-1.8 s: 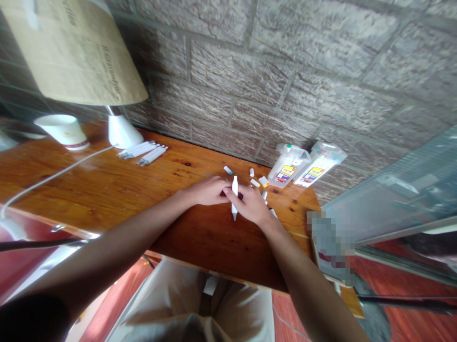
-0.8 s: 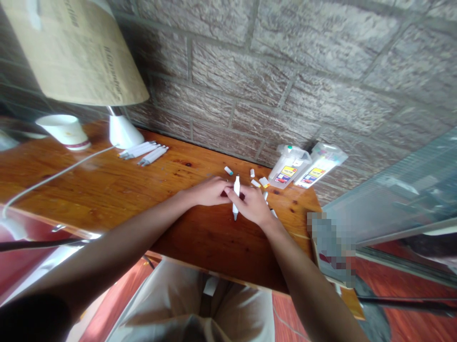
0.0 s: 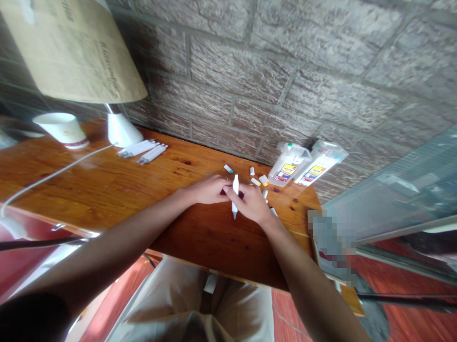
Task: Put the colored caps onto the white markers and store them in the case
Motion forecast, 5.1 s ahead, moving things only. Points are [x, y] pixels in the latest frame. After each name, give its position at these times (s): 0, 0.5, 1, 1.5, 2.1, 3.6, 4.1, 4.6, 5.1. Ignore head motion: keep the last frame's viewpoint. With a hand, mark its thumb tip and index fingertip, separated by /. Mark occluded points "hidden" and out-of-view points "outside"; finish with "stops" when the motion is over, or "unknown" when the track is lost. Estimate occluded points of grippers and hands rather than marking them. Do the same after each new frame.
white marker: [236, 197] [235, 197] [234, 197] [234, 197] [234, 198] [265, 185] [273, 183] [267, 182] [269, 183]
left hand: [232, 197]/[229, 198] [231, 197]/[227, 199] [231, 197]/[226, 199] [230, 197]/[226, 199] [230, 196]/[227, 198] [242, 194]/[238, 189] [243, 199]/[239, 197] stops
right hand: [225, 190]/[231, 200] [225, 191]/[230, 200] [225, 191]/[231, 201] [224, 191]/[231, 202] [224, 191]/[229, 201] [267, 164]/[264, 181] [277, 162]/[275, 177] [270, 163]/[265, 178] [273, 161]/[268, 178]

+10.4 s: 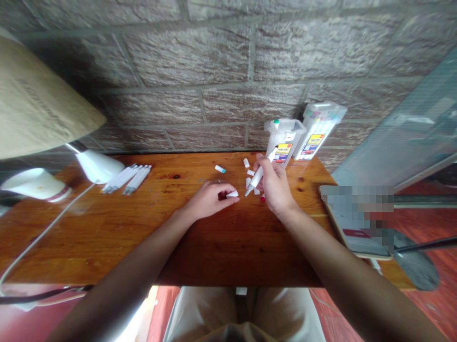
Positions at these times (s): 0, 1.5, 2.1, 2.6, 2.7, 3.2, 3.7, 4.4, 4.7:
white marker: [258, 175] [254, 176] [248, 181] [248, 180] [247, 181] [248, 180] [245, 183] [233, 194] [233, 193]
left hand: [238, 199]/[236, 197] [237, 199]/[237, 198] [237, 198]/[235, 200] [237, 198]/[236, 199] [237, 199]/[236, 199] [236, 198]/[236, 198] [236, 198]/[233, 200] [227, 198]/[230, 201] [227, 198]/[227, 203]
right hand: [257, 153]/[256, 171] [248, 158]/[249, 177] [239, 166]/[245, 185] [238, 165]/[245, 186] [238, 165]/[245, 186] [239, 165]/[245, 186] [237, 169]/[244, 188] [219, 190]/[234, 201] [219, 190]/[236, 201]

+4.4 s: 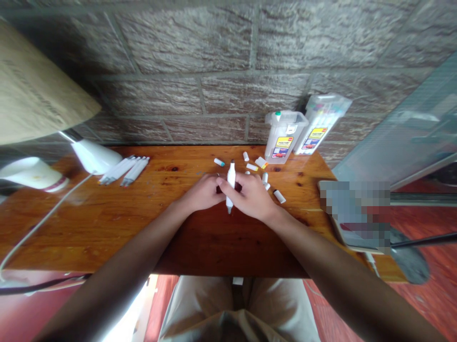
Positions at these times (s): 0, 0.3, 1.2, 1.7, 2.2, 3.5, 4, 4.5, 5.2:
white marker: [231, 187] [230, 186] [246, 174] [246, 179] [243, 179] [248, 174] [247, 175] [241, 182] [239, 182]
white marker cap with black end: hidden hidden [233, 179] [220, 169] [221, 166] [227, 174] [229, 179] [230, 177] [228, 171]
left hand: [225, 191]/[228, 194] [225, 192]/[225, 196] [238, 184]/[239, 186] [221, 161]/[232, 167] [222, 162]/[230, 169] [236, 181]/[229, 177] [238, 187]/[231, 179] [237, 182]/[234, 182] [233, 174]/[232, 178]
right hand: [217, 182]/[232, 194] [216, 182]/[234, 194] [237, 157]/[242, 173] [233, 160]/[241, 175] [231, 164]/[238, 177] [238, 155]/[244, 171] [239, 155]/[245, 171] [227, 165]/[235, 181] [227, 166]/[234, 183]

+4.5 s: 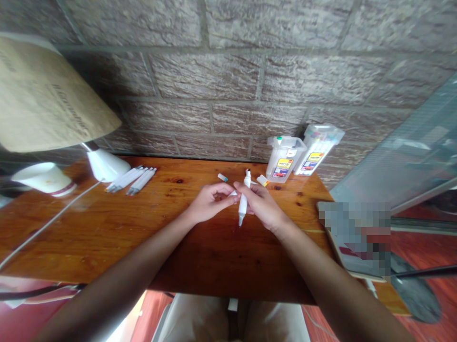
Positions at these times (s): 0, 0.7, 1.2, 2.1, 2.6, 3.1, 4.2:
left hand: [240, 199]/[237, 198] [238, 191]/[236, 194] [237, 192]/[236, 196] [237, 193]/[235, 197] [235, 194]/[234, 199] [234, 194]/[231, 202] [231, 195]/[229, 202]
right hand: [233, 182]/[239, 197] [232, 183]/[237, 199] [231, 185]/[236, 200] [230, 188]/[232, 203] [230, 188]/[229, 203] [228, 190]/[227, 205] [228, 194]/[228, 206]

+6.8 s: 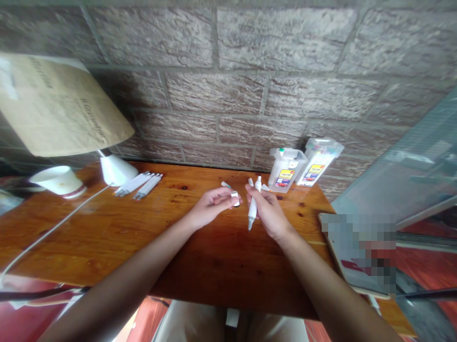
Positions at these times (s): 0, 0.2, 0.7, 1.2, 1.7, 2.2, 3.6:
white marker cap with black end: [235, 199] [233, 195] [233, 195] [235, 196] [236, 193] [228, 193] [239, 209]
left hand: [240, 200]/[239, 200] [238, 197]/[237, 195] [239, 201]/[235, 194] [238, 198]/[232, 195] [236, 194]/[241, 188] [234, 191]/[232, 188] [244, 217]/[244, 210]
right hand: [245, 185]/[250, 203] [245, 185]/[250, 203] [248, 182]/[252, 200] [252, 181]/[255, 197] [253, 181]/[256, 197] [251, 181]/[254, 198] [257, 179]/[258, 195]

